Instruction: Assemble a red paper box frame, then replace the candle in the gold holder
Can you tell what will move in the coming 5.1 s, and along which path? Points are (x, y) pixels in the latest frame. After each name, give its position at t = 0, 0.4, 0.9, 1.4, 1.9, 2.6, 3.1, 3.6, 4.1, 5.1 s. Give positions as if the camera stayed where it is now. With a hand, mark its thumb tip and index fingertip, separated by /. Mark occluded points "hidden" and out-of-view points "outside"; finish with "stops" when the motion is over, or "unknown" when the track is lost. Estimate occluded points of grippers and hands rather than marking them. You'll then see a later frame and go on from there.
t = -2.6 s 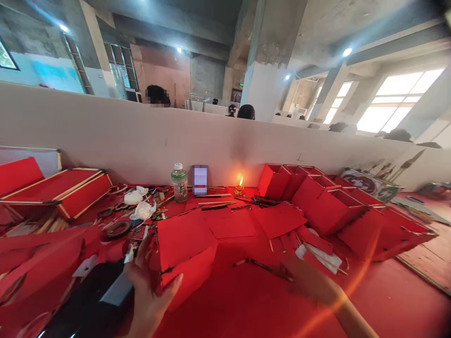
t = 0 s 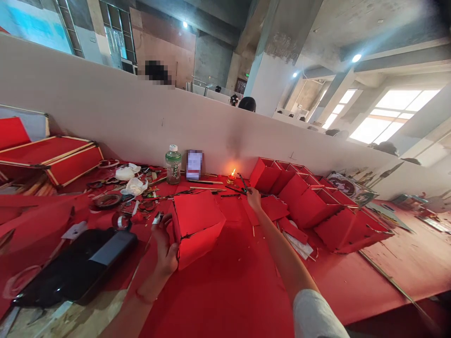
thin bamboo stick with white glue tip: (247, 188) (247, 188) (252, 187) (285, 234) (283, 268) (262, 235) (251, 249) (250, 258) (252, 245) (239, 232)
right hand: (243, 189)/(246, 188) (243, 189)/(245, 189) (252, 192)/(250, 189) (293, 234)/(287, 229) (310, 284)/(292, 261) (267, 259)/(263, 235) (253, 258)/(245, 234) (252, 263)/(239, 246) (255, 251)/(238, 233) (236, 233)/(223, 216)

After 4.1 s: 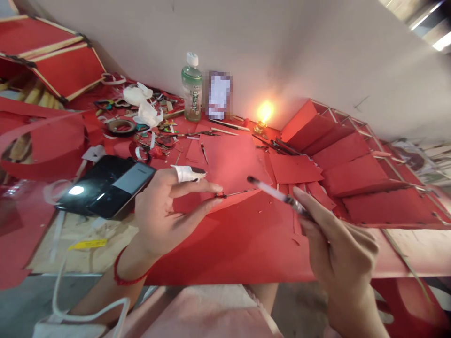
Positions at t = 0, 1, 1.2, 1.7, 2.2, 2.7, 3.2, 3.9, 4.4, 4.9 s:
red paper box: (231, 175) (230, 174) (229, 175) (229, 172) (228, 172) (228, 172) (229, 172) (228, 176) (222, 182) (228, 172)
thin bamboo stick with white glue tip: (310, 216) (300, 198) (304, 203) (272, 209) (265, 212) (266, 216) (268, 214) hidden hidden (374, 191)
left hand: (219, 198)/(215, 186) (217, 203)/(206, 184) (216, 204)/(198, 179) (220, 201)/(211, 187) (220, 199)/(213, 187) (219, 200)/(211, 189) (218, 198)/(217, 185) (220, 199)/(217, 186) (217, 197)/(214, 187) (217, 197)/(210, 186)
right hand: (306, 221)/(294, 197) (289, 196)/(276, 169) (282, 191)/(273, 185) (265, 204)/(244, 196) (252, 207)/(240, 202) (258, 210)/(242, 202) (257, 203)/(244, 200) unknown

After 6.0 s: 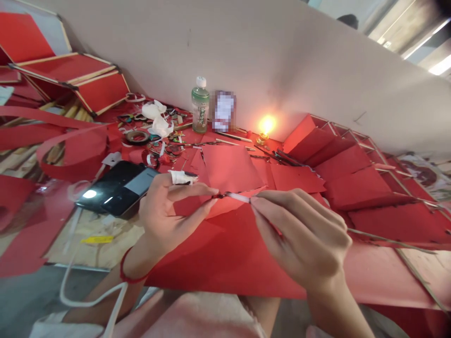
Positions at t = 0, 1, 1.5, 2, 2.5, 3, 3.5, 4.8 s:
thin bamboo stick with white glue tip: (285, 214) (273, 231) (298, 226) (426, 201) (306, 160) (290, 157) (303, 173) (306, 202)
left hand: (215, 197)/(213, 191) (214, 197)/(210, 192) (212, 198)/(201, 192) (210, 195)/(194, 182) (200, 192)/(185, 174) (211, 213)/(186, 210) (241, 275)/(240, 280) (201, 200)/(182, 203)
right hand: (262, 203)/(253, 209) (256, 226)/(241, 220) (278, 216)/(265, 214) (399, 183)/(404, 193) (293, 156)/(294, 150) (282, 148)/(289, 151) (296, 172)/(301, 173) (295, 198)/(301, 198)

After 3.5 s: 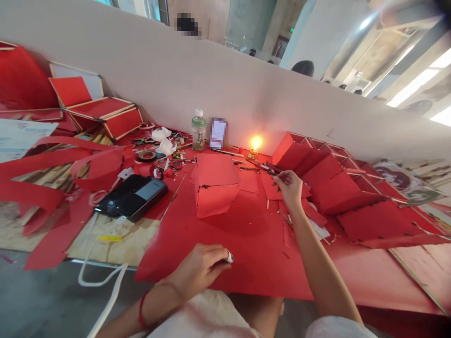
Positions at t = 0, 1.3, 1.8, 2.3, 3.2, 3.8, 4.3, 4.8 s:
thin bamboo stick with white glue tip: (280, 177) (286, 201) (287, 201) (293, 200) (307, 202) (316, 204) (283, 201) (271, 214)
left hand: (229, 262)/(228, 267) (195, 195)/(181, 195) (219, 218)/(205, 220) (272, 258)/(261, 252) (241, 244)/(234, 238) (242, 226)/(241, 227) (243, 227)/(241, 227) (276, 242)/(271, 244)
right hand: (274, 176)/(280, 177) (276, 198)/(283, 199) (280, 197)/(285, 199) (287, 201)/(293, 198) (290, 203)/(291, 207) (301, 201)/(306, 208) (274, 202)/(269, 200) (269, 191)/(262, 189)

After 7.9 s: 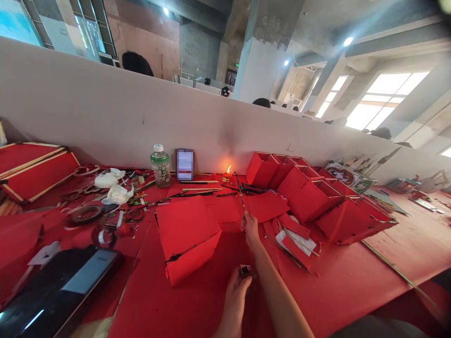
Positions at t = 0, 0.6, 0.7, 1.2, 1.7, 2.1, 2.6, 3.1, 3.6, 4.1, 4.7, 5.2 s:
thin bamboo stick with white glue tip: hidden (243, 205) (243, 205) (243, 205) (263, 201) (310, 236) (283, 249) (251, 291) (256, 264) (243, 266) (235, 270) (236, 272)
left hand: (253, 273)/(249, 270) (252, 273)/(249, 270) (251, 273)/(248, 270) (252, 274)/(248, 270) (251, 276)/(245, 267) (258, 278)/(253, 273) (257, 330)/(256, 329) (268, 309)/(264, 336) (198, 315)/(193, 300) (176, 260)/(169, 246) (174, 259)/(172, 251) (174, 258)/(173, 253)

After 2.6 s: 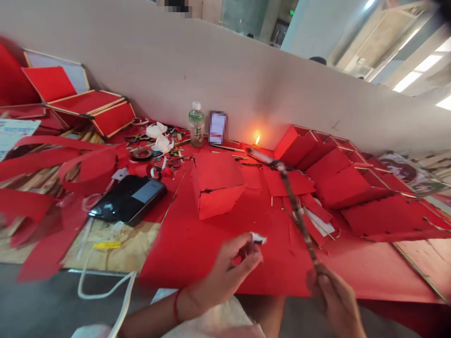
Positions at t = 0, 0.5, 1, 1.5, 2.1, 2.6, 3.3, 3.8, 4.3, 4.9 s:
thin bamboo stick with white glue tip: (298, 216) (262, 233) (275, 208) (262, 209) (254, 210) (255, 212) (288, 223) (281, 205) (291, 204) (288, 202)
left hand: (263, 256)/(260, 258) (275, 247)/(266, 264) (218, 232)/(217, 220) (205, 192)/(202, 180) (204, 192)/(203, 184) (204, 191)/(204, 186) (201, 187)/(199, 182) stops
right hand: (312, 270)/(307, 279) (273, 242)/(269, 220) (261, 205)/(256, 189) (245, 195)/(242, 190) (237, 199)/(237, 197) (236, 197)/(236, 198) (239, 209)/(233, 219) (251, 190)/(250, 195) (249, 189)/(247, 198) (238, 190)/(236, 199)

